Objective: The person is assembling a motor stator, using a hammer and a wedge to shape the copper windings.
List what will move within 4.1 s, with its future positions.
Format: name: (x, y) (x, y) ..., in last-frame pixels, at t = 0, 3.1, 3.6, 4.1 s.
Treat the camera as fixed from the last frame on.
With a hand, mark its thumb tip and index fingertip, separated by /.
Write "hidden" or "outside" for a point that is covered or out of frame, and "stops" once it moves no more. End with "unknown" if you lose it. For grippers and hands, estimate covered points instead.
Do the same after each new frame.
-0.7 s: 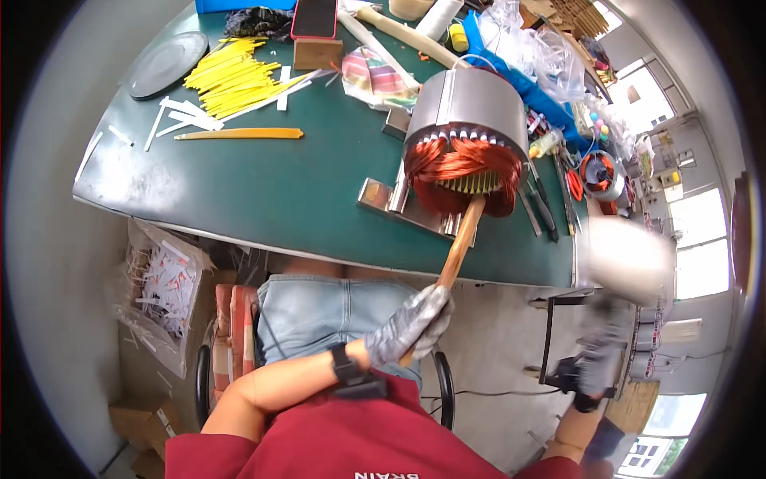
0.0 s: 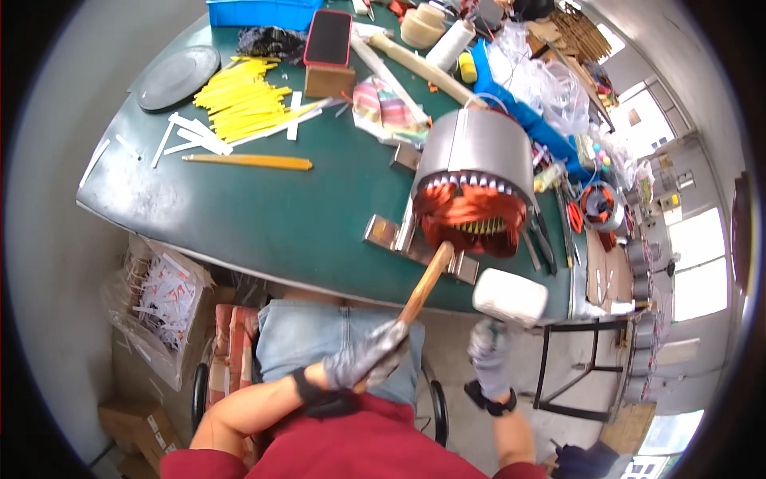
wooden wedge stick: (409, 311) (379, 282) (402, 294) (415, 300)
white mallet with green handle: (503, 317) (631, 385) (547, 332) (469, 300)
left hand: (401, 327)/(395, 355) (380, 297)/(374, 323) (393, 305)/(394, 331) (404, 319)/(411, 345)
right hand: (469, 328)/(472, 326) (555, 364)/(556, 351) (481, 333)/(482, 323) (475, 342)/(481, 327)

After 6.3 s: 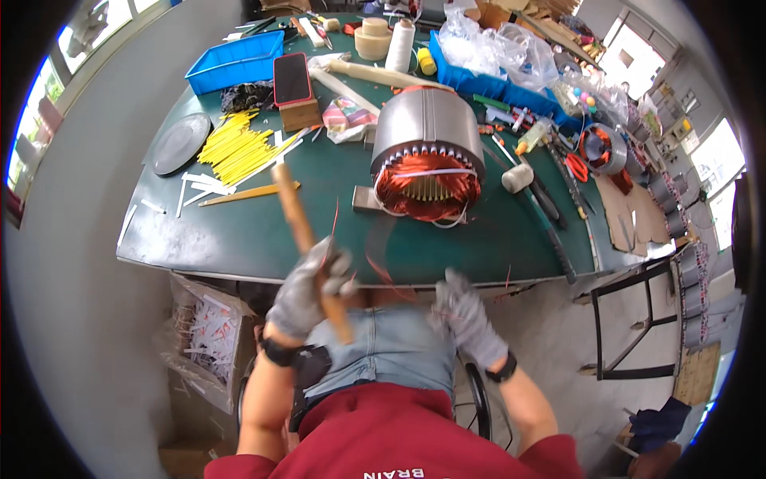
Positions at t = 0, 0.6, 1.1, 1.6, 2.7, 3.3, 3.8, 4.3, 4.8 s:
wooden wedge stick: (310, 251) (389, 161) (394, 173) (307, 315) (427, 277) (428, 293) (447, 154) (379, 286) (461, 280)
white mallet with green handle: (537, 212) (537, 212) (537, 212) (547, 209) (494, 275) (544, 213) (511, 166) (553, 249) (525, 266)
left hand: (323, 245)/(330, 256) (413, 195)/(374, 145) (376, 206)/(374, 155) (327, 344)/(328, 309) (425, 290)/(436, 309) (405, 312)/(393, 268) (417, 199)/(391, 142) (387, 312)/(386, 288) (448, 289)/(463, 315)
right hand: (434, 322)/(433, 308) (433, 184)/(451, 119) (446, 222)/(480, 173) (552, 233)/(561, 212) (521, 293)/(518, 279) (506, 245)/(521, 236) (460, 203)/(489, 181) (535, 273)/(538, 264) (562, 292)/(566, 270)

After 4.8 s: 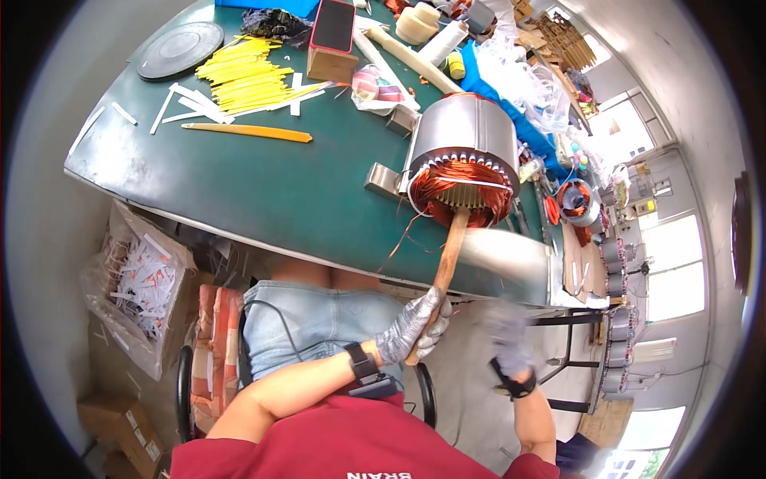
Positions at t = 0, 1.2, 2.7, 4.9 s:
wooden wedge stick: (442, 281) (420, 277) (433, 273) (406, 267)
white mallet with green handle: (507, 281) (488, 279) (614, 264) (627, 292)
left hand: (429, 288)/(436, 315) (406, 283)/(418, 314) (438, 286)/(441, 305) (409, 280)/(409, 306)
right hand: (528, 310)/(535, 292) (489, 312)/(489, 303) (578, 317)/(589, 296) (569, 301)/(558, 298)

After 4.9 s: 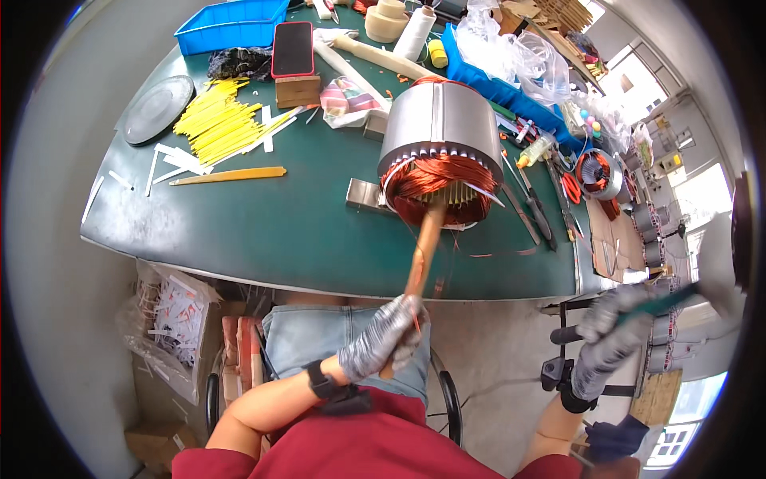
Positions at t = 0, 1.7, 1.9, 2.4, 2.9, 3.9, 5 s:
wooden wedge stick: (415, 285) (441, 330) (421, 288) (429, 288) (433, 289) (350, 195) (401, 268)
white mallet with green handle: (661, 304) (521, 303) (718, 319) (674, 355) (521, 289) (548, 248) (481, 265)
left hand: (417, 300)/(422, 325) (435, 336)/(438, 322) (435, 296)/(439, 317) (440, 292)/(452, 316) (426, 291)/(435, 316) (382, 232)/(370, 212) (415, 273)/(423, 297)
right hand: (599, 312)/(588, 308) (525, 327)/(530, 312) (671, 323)/(684, 301) (547, 312)/(551, 299) (497, 307)/(503, 304) (523, 266)/(525, 253) (490, 302)/(502, 282)

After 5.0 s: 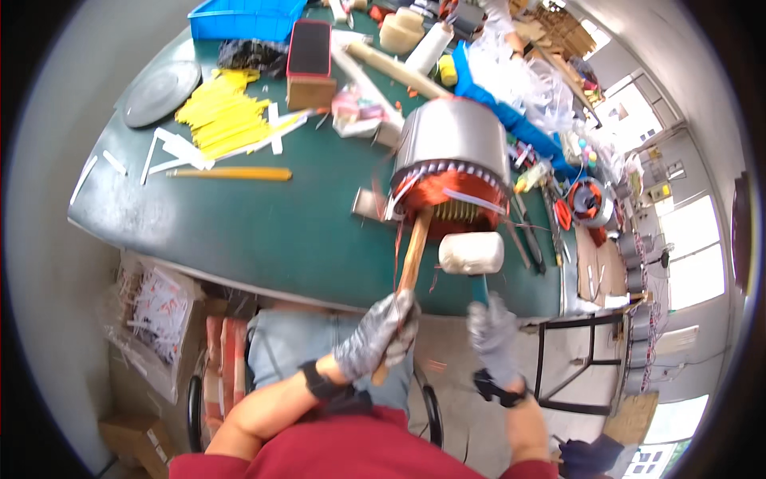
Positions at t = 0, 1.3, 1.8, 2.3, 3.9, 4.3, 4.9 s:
wooden wedge stick: (406, 287) (509, 368) (500, 250) (497, 242) stops
white mallet with green handle: (478, 283) (552, 339) (520, 215) (522, 229) stops
left hand: (411, 288)/(417, 312) (407, 386)/(421, 365) (203, 245)/(200, 239) (198, 234)/(199, 219) unknown
right hand: (478, 317)/(491, 297) (509, 339)/(514, 327) (515, 285)/(515, 267) (520, 285)/(521, 271) (326, 316)/(324, 306) (326, 320)/(327, 314) (339, 307)/(336, 302)

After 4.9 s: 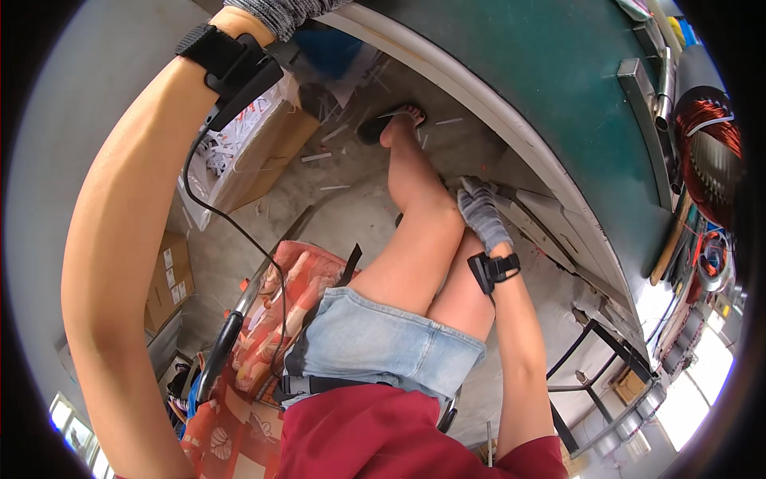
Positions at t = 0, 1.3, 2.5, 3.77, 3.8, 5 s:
left hand: outside outside outside (221, 15)/(224, 6) (223, 30)/(228, 20) (454, 268)/(447, 270)
right hand: (462, 190)/(461, 182) (456, 184)/(450, 179) (420, 163)/(427, 157) (341, 402)/(329, 374) (381, 404)/(370, 376) (670, 384)/(664, 393)

